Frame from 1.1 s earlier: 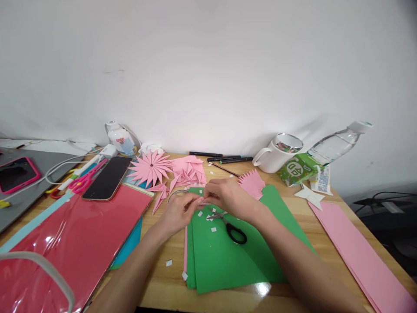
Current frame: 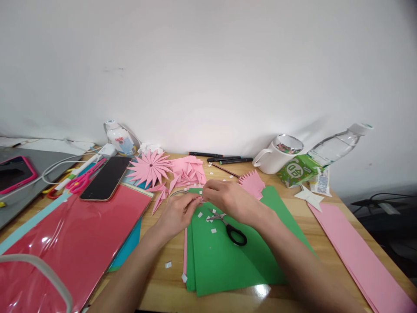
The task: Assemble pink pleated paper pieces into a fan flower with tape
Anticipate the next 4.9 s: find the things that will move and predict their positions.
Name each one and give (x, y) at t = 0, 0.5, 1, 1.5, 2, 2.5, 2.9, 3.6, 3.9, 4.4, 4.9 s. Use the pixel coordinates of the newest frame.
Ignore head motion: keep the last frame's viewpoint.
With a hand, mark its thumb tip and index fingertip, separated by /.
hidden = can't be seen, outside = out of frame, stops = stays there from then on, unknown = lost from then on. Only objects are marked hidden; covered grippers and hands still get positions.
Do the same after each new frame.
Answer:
pink pleated paper fan section: (203, 200) (200, 197) (199, 197) (206, 201) (207, 209) (209, 210) (209, 210) (208, 211) (209, 211) (208, 210) (206, 208)
left hand: (200, 201)/(203, 205) (196, 198)/(201, 201) (197, 198)/(201, 201) (201, 200)/(202, 207) (203, 203)/(202, 211) (204, 203)/(200, 214) (204, 203)/(199, 215) (203, 204)/(198, 216) (205, 204)/(198, 217) (203, 204)/(199, 216) (204, 204)/(205, 212)
right hand: (209, 197)/(209, 204) (204, 200)/(202, 201) (203, 197)/(203, 201) (206, 199)/(207, 200) (206, 204)/(211, 208) (207, 203)/(213, 209) (207, 203)/(212, 210) (205, 205)/(214, 210) (207, 205)/(217, 211) (207, 203)/(213, 209) (206, 205)/(212, 209)

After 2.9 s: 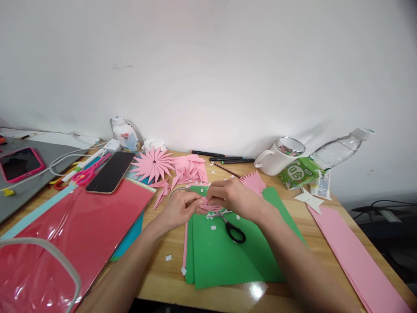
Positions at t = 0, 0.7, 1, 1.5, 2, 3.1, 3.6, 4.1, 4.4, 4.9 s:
pink pleated paper fan section: (209, 206) (209, 208) (209, 208) (209, 207) (206, 205) (205, 182) (203, 180) (200, 185) stops
left hand: (205, 200)/(200, 211) (204, 201)/(198, 212) (206, 201)/(199, 213) (204, 200)/(200, 212) (205, 201)/(205, 209) (196, 189)/(199, 192) (197, 186)/(198, 192) (199, 187)/(200, 192) (198, 189)/(202, 191) (197, 187)/(198, 192)
right hand: (208, 200)/(212, 206) (206, 201)/(215, 207) (208, 201)/(217, 208) (208, 200)/(214, 206) (206, 202)/(213, 206) (197, 191)/(200, 175) (197, 187)/(202, 170) (204, 185)/(202, 191) (204, 187)/(201, 191) (204, 185)/(202, 187)

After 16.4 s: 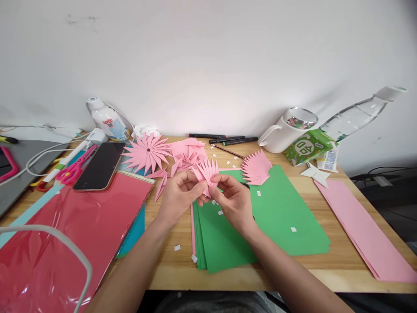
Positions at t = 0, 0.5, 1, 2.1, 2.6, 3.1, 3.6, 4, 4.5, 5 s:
left hand: (210, 183)/(200, 186) (210, 184)/(204, 185) (209, 183)/(201, 185) (208, 185)/(204, 186) (204, 187)/(201, 187) (204, 187)/(199, 186) (213, 185)/(205, 185) (209, 186)/(203, 185) (205, 182)/(203, 177) (209, 182)/(208, 189)

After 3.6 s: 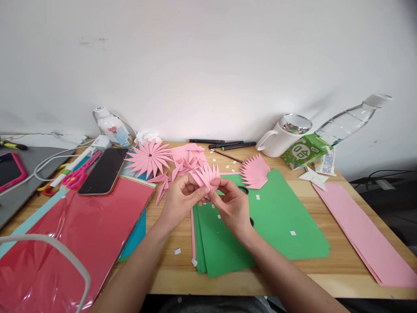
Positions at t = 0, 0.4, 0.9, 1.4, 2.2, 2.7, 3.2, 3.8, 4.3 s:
pink pleated paper fan section: (207, 177) (206, 179) (211, 175) (209, 177) (208, 183) (208, 184) (211, 187) stops
left hand: (212, 188)/(205, 189) (208, 189)/(203, 189) (205, 185)/(203, 180) (208, 185)/(208, 193) (205, 184)/(203, 198) (208, 186)/(203, 195) (211, 186)/(204, 194) (209, 184)/(205, 187) (208, 183)/(204, 185)

